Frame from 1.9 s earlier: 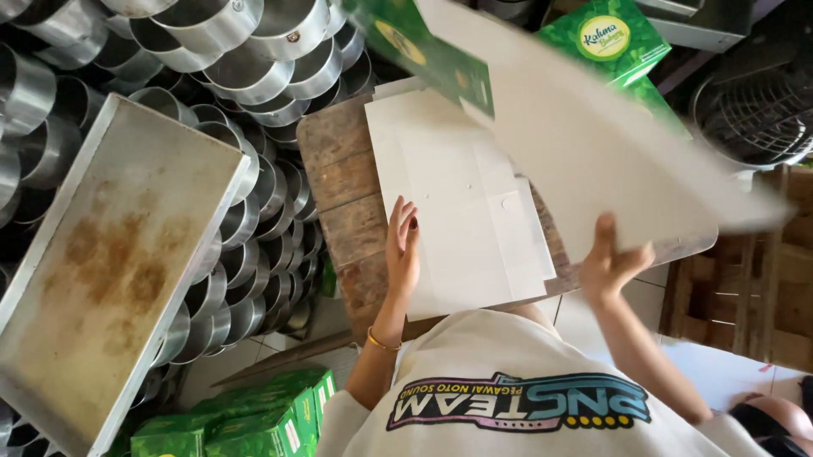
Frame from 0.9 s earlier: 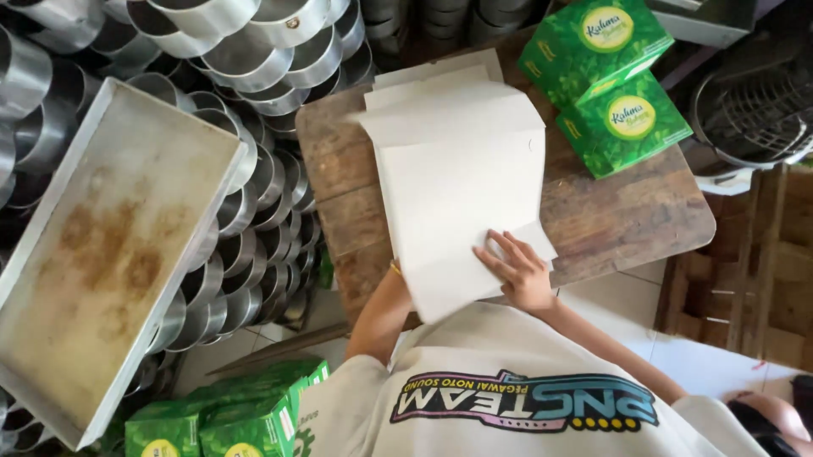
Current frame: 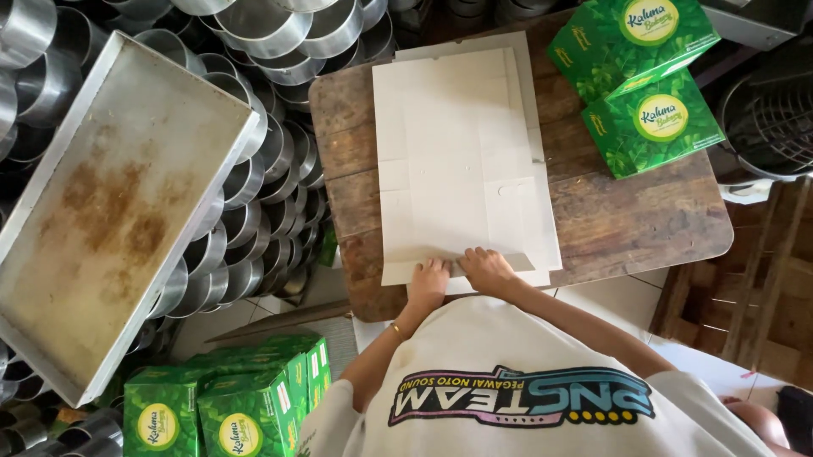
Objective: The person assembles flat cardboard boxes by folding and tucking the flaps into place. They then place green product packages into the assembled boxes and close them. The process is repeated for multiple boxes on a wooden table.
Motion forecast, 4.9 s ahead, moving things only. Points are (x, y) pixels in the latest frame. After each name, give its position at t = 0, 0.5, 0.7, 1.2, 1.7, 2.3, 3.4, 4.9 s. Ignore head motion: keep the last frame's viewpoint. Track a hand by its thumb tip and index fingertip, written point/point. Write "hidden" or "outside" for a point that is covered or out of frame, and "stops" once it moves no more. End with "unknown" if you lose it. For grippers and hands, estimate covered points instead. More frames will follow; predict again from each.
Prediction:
green and white cardboard box blank: (455, 165) (450, 173) (451, 173) (452, 178) (453, 179) (452, 175) (464, 196) (460, 192)
left hand: (451, 289)/(446, 268) (449, 270)/(440, 230) (448, 266)/(429, 229) (456, 280)/(421, 233) (453, 279)/(444, 244) (454, 273)/(451, 260) (447, 232)/(428, 211) (466, 256)/(432, 217)
right hand: (471, 272)/(466, 263) (464, 271)/(455, 236) (462, 264)/(461, 231) (466, 279)/(458, 241) (467, 282)/(462, 244) (477, 269)/(472, 253) (458, 257)/(450, 228) (481, 257)/(495, 207)

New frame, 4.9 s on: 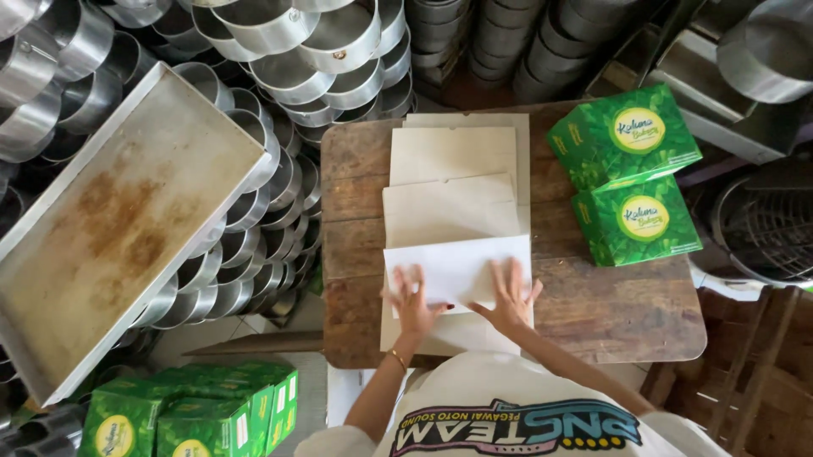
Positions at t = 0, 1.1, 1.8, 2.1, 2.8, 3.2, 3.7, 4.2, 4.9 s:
left hand: (451, 306)/(425, 263) (457, 310)/(394, 277) (457, 311)/(400, 284) (459, 311)/(401, 283) (464, 314)/(409, 282) (465, 312)/(414, 279) (463, 306)/(410, 279) stops
right hand: (466, 309)/(485, 264) (468, 314)/(509, 262) (465, 310)/(494, 271) (467, 311)/(493, 272) (478, 310)/(496, 274) (482, 305)/(500, 271) (491, 301)/(514, 270) stops

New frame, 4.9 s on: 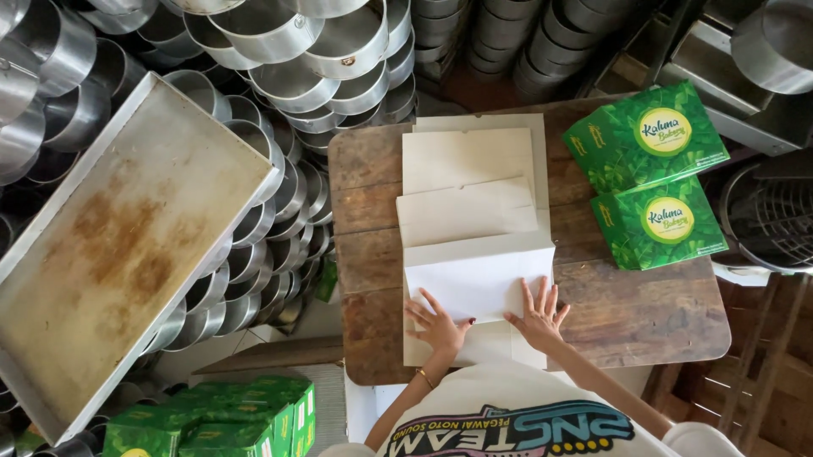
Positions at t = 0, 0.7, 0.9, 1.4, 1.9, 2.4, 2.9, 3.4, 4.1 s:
green and white cardboard box blank: (476, 250) (474, 253) (472, 252) (459, 257) (462, 261) (461, 260) (470, 261) stops
left hand: (474, 320)/(418, 290) (481, 264)/(463, 246) (478, 263)/(458, 262) (475, 292)/(458, 263) (477, 305)/(457, 272) (470, 302)/(455, 272) (459, 296)/(444, 273) (461, 297)/(446, 273) (457, 292)/(438, 266)
right hand: (504, 313)/(522, 280) (502, 313)/(523, 279) (499, 313)/(522, 280) (491, 303)/(511, 276) (480, 297)/(471, 278) (476, 294)/(469, 276) (462, 299)/(465, 288) stops

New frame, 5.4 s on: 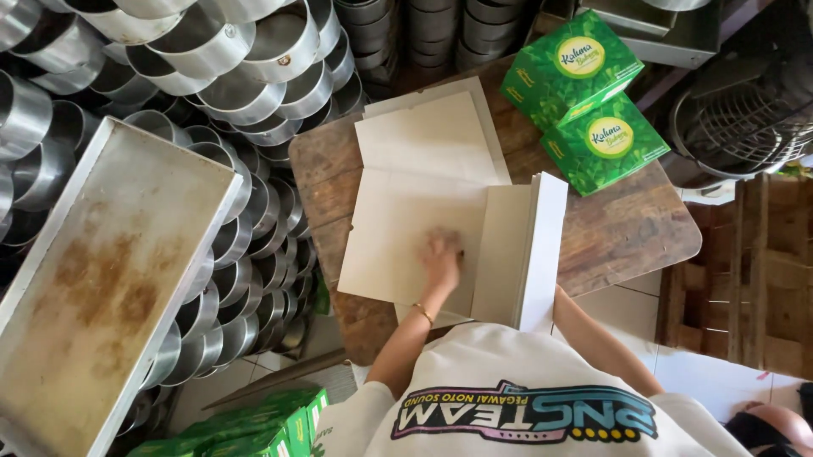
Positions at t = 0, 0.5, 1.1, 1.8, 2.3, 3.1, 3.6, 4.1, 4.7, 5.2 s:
green and white cardboard box blank: (455, 248) (478, 234) (431, 254) (425, 249) (425, 253) (420, 250) (421, 246) (432, 245) (443, 253) (453, 245)
left hand: (462, 254)/(458, 237) (483, 265)/(481, 239) (485, 310)/(474, 287) (463, 279)/(455, 272) (463, 283)/(454, 256) (474, 278)/(450, 250) (474, 275)/(451, 246) (397, 247)/(371, 244) (435, 248)/(431, 242) (472, 241)/(477, 231)
right hand: (506, 260)/(499, 251) (506, 241)/(493, 238) (431, 268)/(465, 257) (441, 253)/(459, 227) (470, 259)/(475, 202) (470, 264)/(475, 217) (475, 262)/(465, 218) (471, 253)/(483, 228) (482, 235)/(480, 242) (497, 228)/(526, 186)

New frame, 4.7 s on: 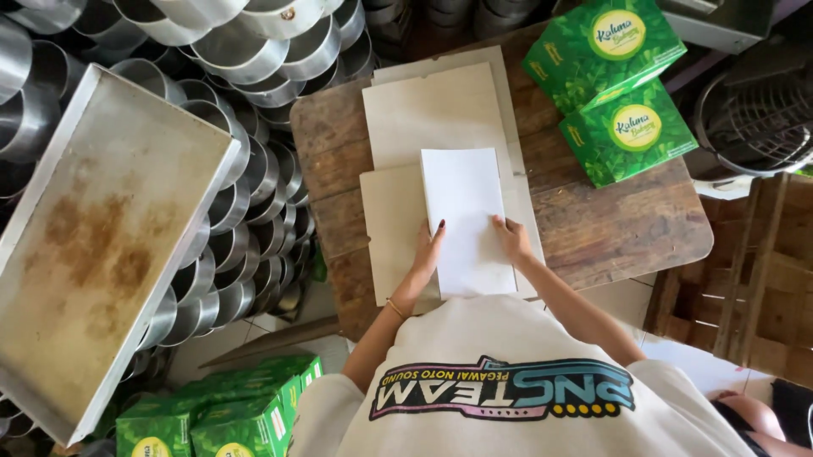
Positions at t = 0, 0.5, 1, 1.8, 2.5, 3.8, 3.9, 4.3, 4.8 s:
green and white cardboard box blank: (451, 228) (465, 221) (478, 218) (483, 179) (469, 229) (477, 224) stops
left hand: (444, 223)/(439, 216) (485, 218)/(491, 208) (384, 225)/(381, 225) (368, 233)/(364, 222) (380, 228)/(372, 229) (391, 249)/(390, 214) (391, 251)/(389, 211) stops
right hand: (494, 213)/(490, 220) (513, 207)/(549, 163) (554, 213)/(592, 179) (542, 241)/(549, 226) (551, 210)/(569, 202) (543, 207)/(572, 193) (543, 206)/(573, 193) (541, 204)/(575, 190) (547, 215)/(581, 189)

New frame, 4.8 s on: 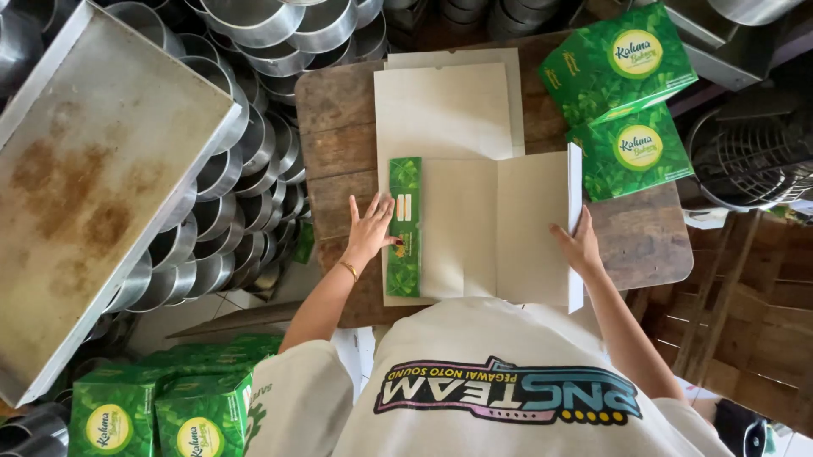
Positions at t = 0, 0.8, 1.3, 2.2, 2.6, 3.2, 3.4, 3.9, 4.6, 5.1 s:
left hand: (397, 244)/(392, 199) (417, 214)/(398, 193) (420, 202)/(414, 175) (429, 205)/(401, 171) (396, 205)/(383, 185) (375, 207)/(378, 204) (375, 205)/(380, 209) (370, 207)/(377, 205) (374, 209)/(374, 203) (407, 230)/(382, 205)
right hand: (552, 226)/(587, 205) (520, 236)/(548, 194) (458, 292)/(454, 249) (454, 289)/(454, 246) (449, 270)/(450, 236) (380, 183)/(379, 164) (381, 184)/(383, 184) (381, 229)/(373, 221) (396, 207)/(390, 199) (416, 197)/(409, 170)

